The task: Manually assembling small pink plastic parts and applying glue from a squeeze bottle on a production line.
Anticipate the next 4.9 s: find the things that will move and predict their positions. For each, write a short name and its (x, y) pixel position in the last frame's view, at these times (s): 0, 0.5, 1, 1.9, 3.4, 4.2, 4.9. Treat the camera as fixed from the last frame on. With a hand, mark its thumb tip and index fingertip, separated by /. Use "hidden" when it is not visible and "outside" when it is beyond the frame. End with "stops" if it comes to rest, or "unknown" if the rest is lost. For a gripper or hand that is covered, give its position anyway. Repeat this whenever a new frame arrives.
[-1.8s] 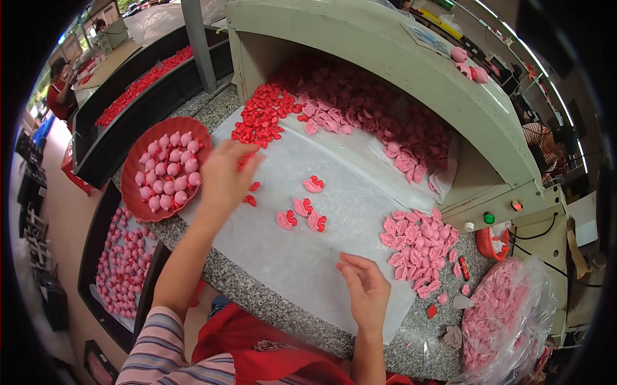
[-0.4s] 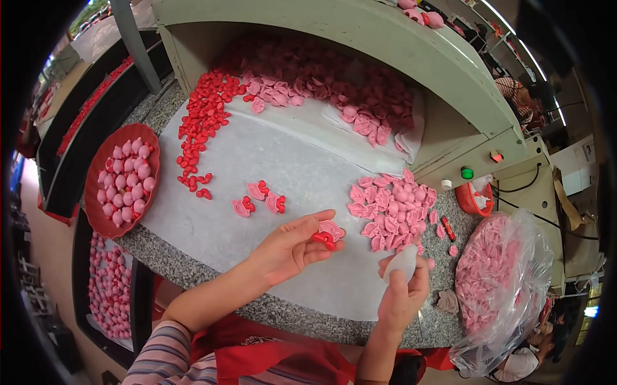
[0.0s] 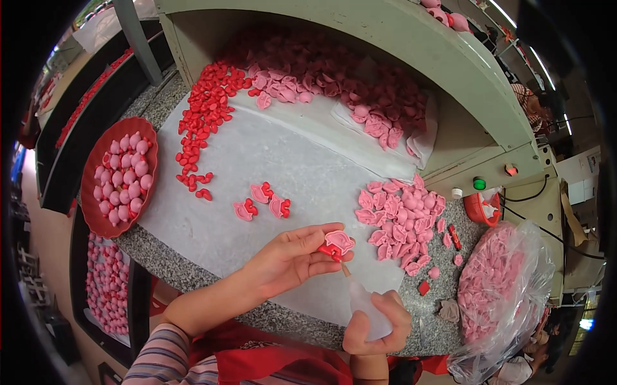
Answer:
pink toy body half with red feet: (336, 245) (340, 250) (342, 253) (342, 257) (339, 254) (335, 247) (335, 246)
translucent glue squeeze bottle: (367, 308) (363, 308) (361, 308) (361, 307) (376, 303) stops
left hand: (319, 230)/(340, 225) (323, 237)/(344, 231) (323, 240)/(346, 235) (325, 242)/(346, 240) (320, 245)/(341, 234) (315, 236)/(337, 228) (315, 235)/(336, 227)
right hand: (356, 315)/(373, 296) (348, 304)/(366, 291) (347, 302)/(364, 290) (349, 301)/(366, 289) (362, 297)/(378, 287) (367, 296)/(386, 287) (365, 295)/(383, 285)

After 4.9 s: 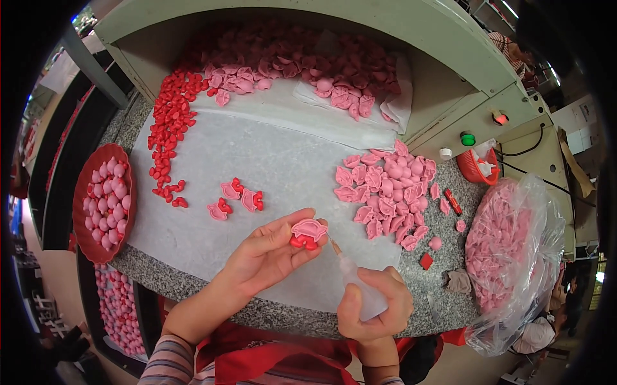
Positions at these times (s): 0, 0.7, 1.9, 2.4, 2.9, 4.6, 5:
translucent glue squeeze bottle: (362, 290) (353, 290) (352, 295) (344, 297) (345, 298) (344, 297) (339, 297)
right hand: (349, 282)/(366, 270) (342, 283)/(354, 271) (340, 290)/(353, 277) (334, 291)/(345, 278) stops

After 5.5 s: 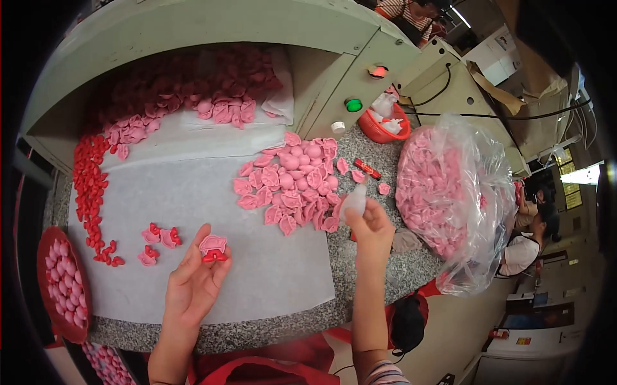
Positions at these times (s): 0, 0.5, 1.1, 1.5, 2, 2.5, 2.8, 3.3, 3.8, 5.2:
pink toy body half with red feet: (214, 247) (251, 250) (266, 268) (251, 281) (240, 266) (231, 260) (232, 265) (245, 286) (202, 273) (255, 305)
translucent glue squeeze bottle: (354, 204) (374, 199) stops
small grey cloth: (406, 242) (405, 239) (302, 301) (294, 306) (395, 260) (407, 249) stops
pink plastic half shell: (331, 224) (331, 224) (331, 224) (331, 224) (331, 224) (338, 229) (286, 260) (265, 275) (244, 291) (250, 316)
left hand: (193, 248)/(209, 228) (230, 250)/(246, 231) (259, 275)/(254, 252) (260, 296)/(239, 278) (226, 275)/(224, 252) (204, 258)/(224, 241) (204, 264)/(225, 246) (219, 286)/(241, 267) (177, 276)/(197, 256) (242, 313)/(250, 292)
right hand: (350, 210)/(355, 196) (395, 233)/(404, 227) (298, 302)/(294, 288) (271, 304)/(275, 304) (386, 255)/(392, 254) (334, 235)/(336, 224) (300, 260)/(301, 248) (298, 274)/(291, 264) (260, 291)/(256, 279) (261, 322)/(269, 305)

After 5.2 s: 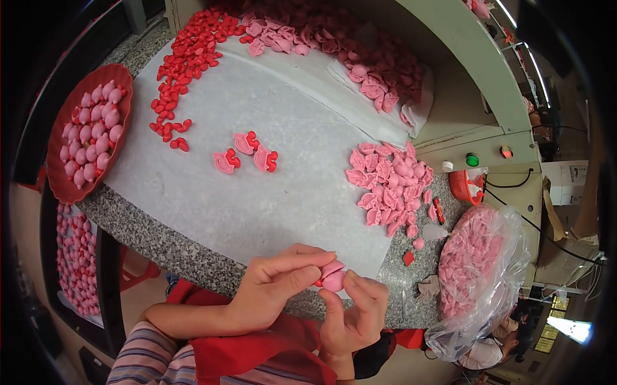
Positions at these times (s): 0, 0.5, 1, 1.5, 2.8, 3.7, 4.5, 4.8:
pink toy body half with red feet: (329, 271) (331, 275) (336, 277) (342, 279) (335, 287) (330, 280) stops
pink plastic half shell: (335, 281) (336, 285) (342, 287) (350, 288) (348, 293) (347, 286) stops
left hand: (311, 273)/(328, 256) (315, 279)/(332, 263) (319, 281)/(336, 265) (321, 289)/(339, 269) (322, 301)/(338, 281) (315, 289)/(332, 266) (313, 287)/(332, 267) (311, 284)/(331, 265)
right hand: (320, 290)/(347, 277) (321, 292)/(347, 282) (327, 293)/(349, 285) (328, 294)/(350, 287) (325, 298)/(341, 302) (320, 295)/(346, 272) (319, 300)/(339, 281) (323, 298)/(339, 280)

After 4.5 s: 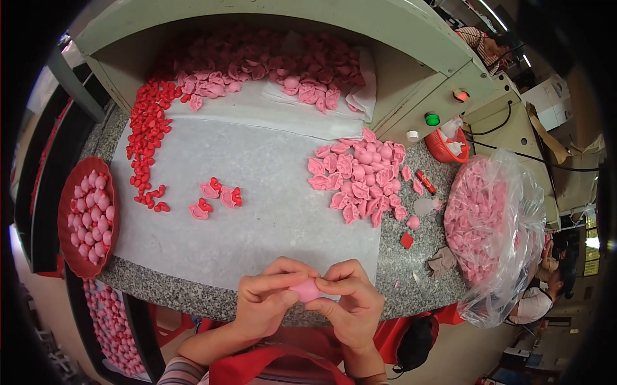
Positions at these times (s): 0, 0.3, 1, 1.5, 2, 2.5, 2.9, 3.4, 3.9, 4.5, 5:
pink toy body half with red feet: (306, 288) (303, 288) (308, 290) (304, 275) (288, 277) (293, 273) (297, 270) (303, 265) (299, 266) (295, 271) (304, 280)
pink plastic half shell: (307, 292) (304, 291) (309, 293) (306, 278) (288, 280) (291, 275) (294, 271) (298, 266) (295, 270) (290, 276) (300, 284)
left hand: (293, 298)/(301, 276) (290, 295)/(300, 274) (290, 298)/(305, 280) (293, 284)/(302, 264) (285, 284)/(281, 260) (291, 280)/(285, 260) (289, 284)/(281, 266) (283, 269)/(305, 255) (283, 271)/(298, 246) (281, 276)/(293, 253) (291, 284)/(308, 265)
right hand: (305, 308)/(317, 286) (308, 306)/(315, 285) (317, 295)/(321, 285) (318, 281)/(319, 269) (305, 280)/(304, 280) (302, 279)/(303, 280) (285, 285)/(289, 276) (301, 290)/(324, 270) (304, 278)/(317, 262) (299, 290)/(320, 271) (296, 293)/(317, 277)

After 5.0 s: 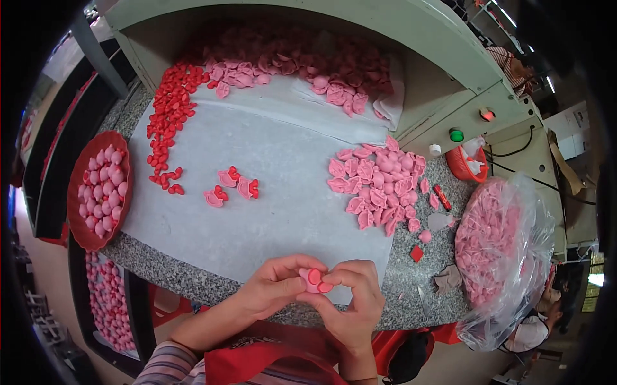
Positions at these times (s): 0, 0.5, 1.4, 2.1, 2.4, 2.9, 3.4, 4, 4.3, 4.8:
pink toy body half with red feet: (315, 280) (318, 273) (309, 273) (303, 264) (305, 266) (301, 267) (312, 265) (308, 285) (307, 285) (314, 272)
pink plastic half shell: (310, 284) (314, 277) (306, 277) (301, 272) (304, 274) (299, 275) (309, 272) (302, 288) (303, 289) (308, 272)
left hand: (302, 283)/(321, 266) (309, 279)/(321, 263) (296, 273)/(317, 262) (282, 266)/(311, 255) (283, 269)/(312, 256) (284, 269)/(311, 257) (291, 266)/(319, 254) (292, 290)/(317, 265) (291, 290)/(315, 267) (300, 281)/(313, 255)
right hand: (305, 292)/(329, 279) (306, 288)/(330, 270) (299, 287)/(320, 272) (309, 281)/(323, 279) (309, 280)/(324, 280) (310, 282)/(320, 282) (304, 280)/(326, 271) (291, 296)/(319, 282) (291, 296)/(317, 283) (303, 283)/(324, 268)

